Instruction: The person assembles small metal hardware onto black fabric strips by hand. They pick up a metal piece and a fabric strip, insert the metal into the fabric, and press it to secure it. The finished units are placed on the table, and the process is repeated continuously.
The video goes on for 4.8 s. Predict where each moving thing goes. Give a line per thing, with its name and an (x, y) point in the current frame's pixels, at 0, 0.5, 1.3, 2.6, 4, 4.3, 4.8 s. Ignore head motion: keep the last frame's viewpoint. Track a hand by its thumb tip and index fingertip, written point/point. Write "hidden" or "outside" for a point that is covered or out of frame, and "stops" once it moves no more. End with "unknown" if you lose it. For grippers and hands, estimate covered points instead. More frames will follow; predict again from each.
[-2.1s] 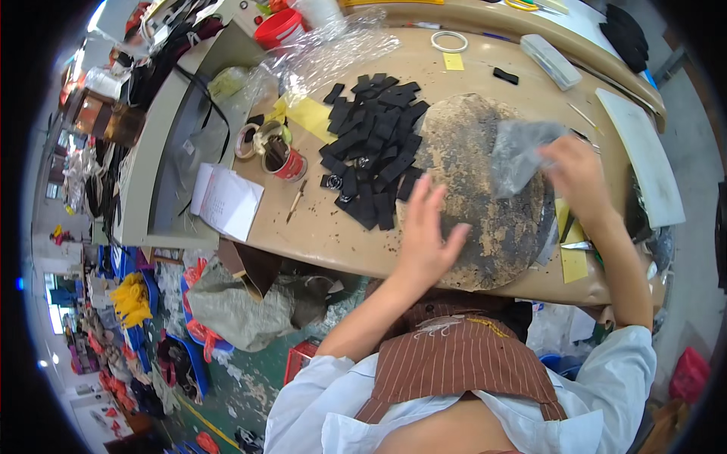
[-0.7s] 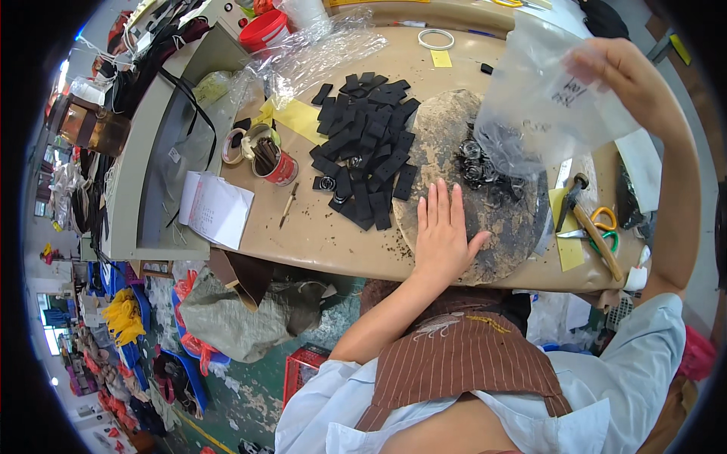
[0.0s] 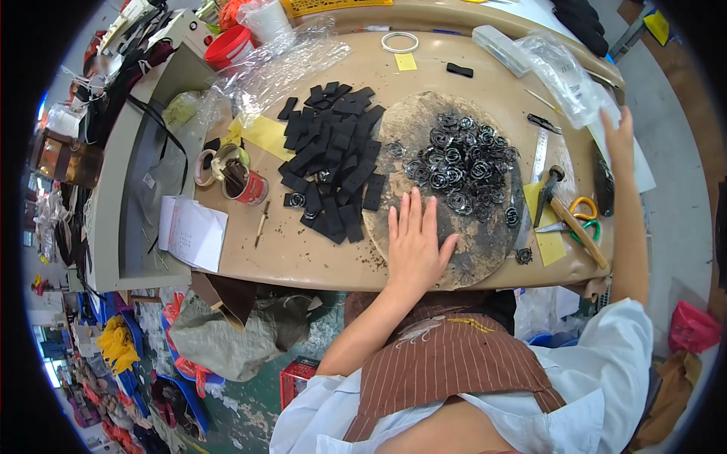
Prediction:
clear plastic bag: (565, 79) (546, 74) stops
dark metal rose ornament: (524, 255) (524, 248) (438, 275) (432, 322) (429, 252) (432, 257) (429, 271)
black fabric strip: hidden hidden hidden hidden (417, 232) (420, 239) (426, 260)
left hand: (452, 236)/(430, 199) (434, 238)/(430, 218) (437, 269)/(448, 254) (436, 315)/(441, 309) (409, 236)/(411, 220) (417, 244)/(415, 219) (422, 262)/(431, 246)
right hand: (610, 111)/(624, 107) (520, 260)/(525, 242) (452, 282)/(445, 262) (450, 326)/(441, 313) (449, 251)/(448, 239) (452, 255)/(451, 242) (444, 270)/(444, 261)

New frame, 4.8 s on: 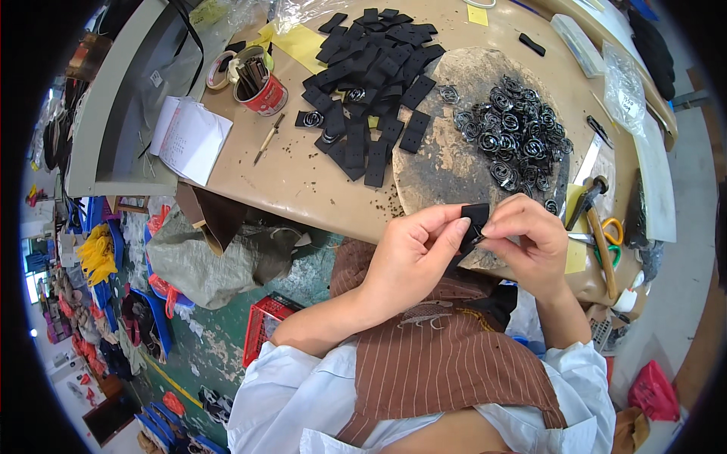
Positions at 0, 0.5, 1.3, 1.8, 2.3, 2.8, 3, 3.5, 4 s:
dark metal rose ornament: (477, 238) (475, 245) (470, 220) (485, 236) (458, 249) (372, 194) (273, 162) (281, 157) (281, 157)
black fabric strip: (474, 224) (476, 236) (470, 220) (485, 235) (461, 246) (375, 194) (275, 162) (283, 158) (283, 158)
dark metal rose ornament: (551, 208) (551, 208) (551, 208) (551, 208) (551, 208) (551, 208) (551, 208) (488, 243) (473, 236)
left hand: (462, 226)/(474, 211) (464, 243)/(472, 232) (465, 234)/(460, 204) (471, 244)/(473, 225) (447, 253)/(449, 231) (361, 196)/(356, 187) (268, 162)/(255, 151) (480, 247)/(487, 231) (471, 243)/(470, 238)
right hand: (482, 243)/(489, 232) (482, 254)/(488, 246) (481, 228)/(481, 210) (486, 246)/(496, 231) (466, 259)/(471, 244) (493, 228)/(495, 202) (546, 220)/(555, 193) (504, 245)/(496, 234) (481, 262)/(486, 230)

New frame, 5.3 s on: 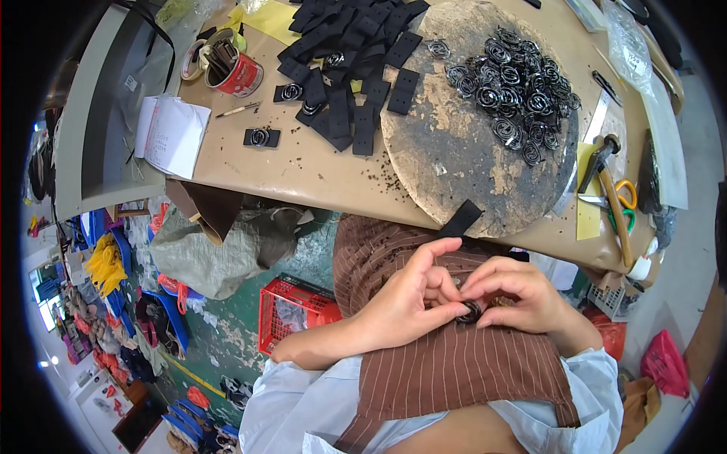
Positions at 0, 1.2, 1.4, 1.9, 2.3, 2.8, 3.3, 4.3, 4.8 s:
dark metal rose ornament: (467, 311) (506, 245) (499, 232) (488, 238) (490, 221) (484, 201) (488, 199) (470, 208) (478, 216)
black fabric strip: (459, 222) (498, 224) (495, 214) (489, 222) (487, 212) (484, 198) (487, 198) (468, 206) (478, 216)
left hand: (462, 310)/(460, 247) (485, 223)/(497, 198) (483, 234)/(493, 205) (474, 235)/(488, 211) (472, 233)/(487, 201) (469, 217)/(466, 183) (474, 209)/(471, 189) (456, 203)/(463, 195) (427, 196)/(456, 232)
right hand: (478, 326)/(468, 297) (505, 253)/(517, 235) (500, 242)/(511, 224) (493, 246)/(499, 233) (489, 230)/(501, 204) (496, 213)/(489, 190) (492, 213)/(497, 193) (471, 228)/(483, 174) (473, 243)/(479, 195)

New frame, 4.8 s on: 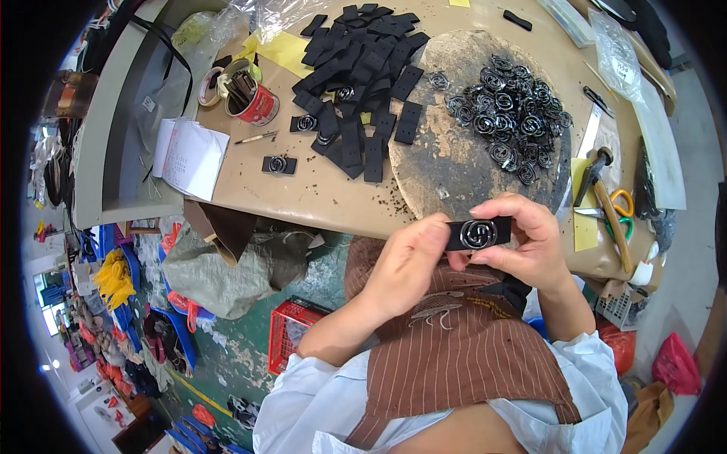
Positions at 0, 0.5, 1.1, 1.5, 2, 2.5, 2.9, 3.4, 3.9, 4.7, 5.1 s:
dark metal rose ornament: (477, 234) (406, 200) (279, 147) stops
black fabric strip: (477, 234) (407, 199) (282, 148) stops
dark metal rose ornament: (526, 175) (526, 175) (508, 186) (469, 242) (468, 233) (450, 255) (453, 273) (490, 237) (478, 236) (479, 243) (484, 249)
black fabric strip: (374, 159) (374, 159) (374, 159) (374, 159) (374, 159) (374, 159) (374, 159) (372, 153) (390, 171) (466, 213) (480, 224)
left hand: (431, 218)/(458, 249) (374, 188)/(387, 206) (481, 224)/(478, 197) (466, 247)/(470, 242) (460, 234)/(458, 212) (443, 258)/(437, 204) (448, 262)/(447, 209) (384, 164)/(360, 151) (374, 155)/(374, 154) (459, 215)/(470, 200) (465, 233)/(470, 195)
right hand: (473, 258)/(477, 215) (487, 235)/(491, 183) (515, 181)/(511, 170) (482, 253)/(473, 225) (459, 255)/(470, 245) (462, 252)/(451, 236) (468, 278)/(456, 260) (497, 241)/(500, 219) (487, 239)/(489, 221) (487, 255)/(493, 238) (493, 252)/(498, 238)

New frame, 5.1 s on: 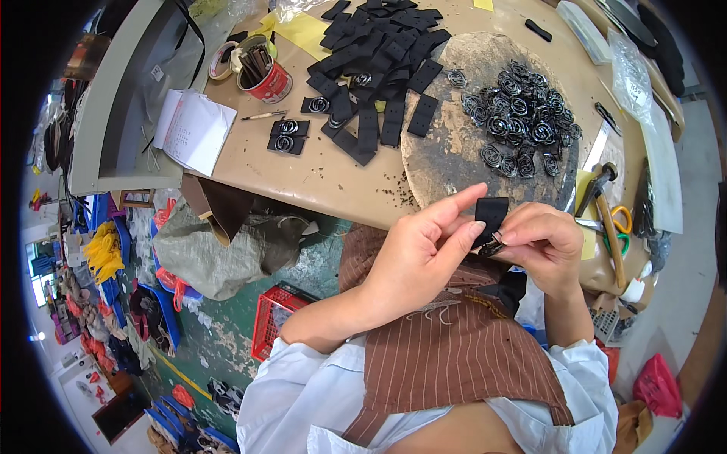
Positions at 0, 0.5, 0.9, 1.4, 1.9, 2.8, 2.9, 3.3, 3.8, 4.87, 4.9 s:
dark metal rose ornament: (491, 246) (481, 236) (482, 240) (486, 218) (478, 221) (465, 257) (463, 255) (281, 139) (282, 123) stops
black fabric strip: (490, 221) (480, 224) (485, 226) (484, 215) (478, 217) (470, 255) (462, 253) (282, 141) (284, 125) stops
dark metal rose ornament: (491, 155) (491, 155) (491, 155) (491, 155) (491, 155) (491, 155) (491, 155) (492, 156) (466, 210) (464, 254) (461, 256)
left hand: (472, 230)/(481, 192) (465, 233)/(477, 209) (469, 245)/(479, 216) (472, 225)/(466, 200) (468, 229)/(465, 205) (457, 268)/(458, 235) (459, 269)/(457, 240) (294, 137)/(283, 129) (461, 212)/(467, 203) (452, 240)/(446, 206) (451, 242)/(447, 210)
right hand: (498, 251)/(505, 237) (487, 243)/(492, 233) (488, 246)/(495, 226) (493, 228)/(490, 211) (487, 235)/(494, 212) (471, 266)/(480, 254) (468, 267)/(476, 251) (497, 176)/(503, 156) (479, 228)/(482, 203) (471, 266)/(464, 238) (470, 268)/(464, 243)

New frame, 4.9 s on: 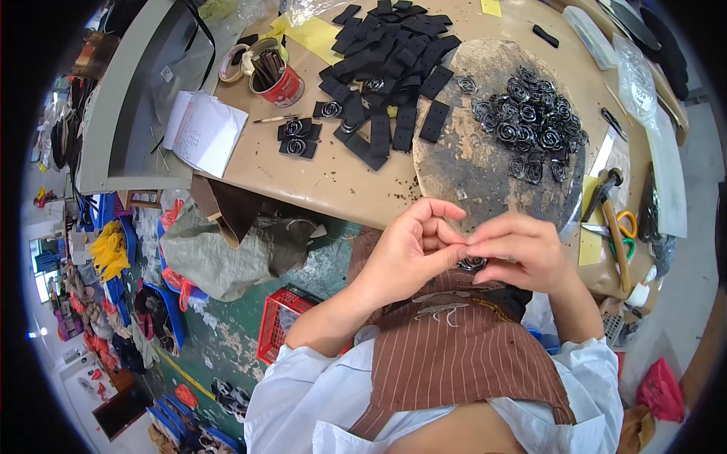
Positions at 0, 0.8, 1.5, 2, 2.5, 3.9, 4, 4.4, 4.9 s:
dark metal rose ornament: (471, 261) (507, 242) (502, 237) (493, 240) (490, 237) (481, 264) (476, 256) (404, 181) (293, 107)
black fabric strip: (434, 121) (464, 153) (497, 220) (490, 226) (489, 236) (479, 262) (475, 254) (404, 180) (294, 105)
dark metal rose ornament: (517, 167) (517, 167) (517, 167) (517, 167) (517, 167) (517, 167) (517, 167) (517, 167) (479, 205)
left hand: (462, 247)/(457, 215) (457, 149)/(457, 139) (487, 233)/(495, 208) (481, 235)/(492, 214) (480, 247)/(483, 213) (465, 267)/(465, 250) (460, 258)/(461, 235) (386, 182)/(384, 171) (438, 192)/(441, 173)
right hand: (480, 273)/(474, 248) (517, 244)/(524, 221) (505, 241)/(516, 228) (499, 243)/(507, 234) (498, 240)/(492, 210) (483, 269)/(490, 255) (479, 262)/(488, 250) (494, 209)/(500, 189) (497, 207)/(503, 202)

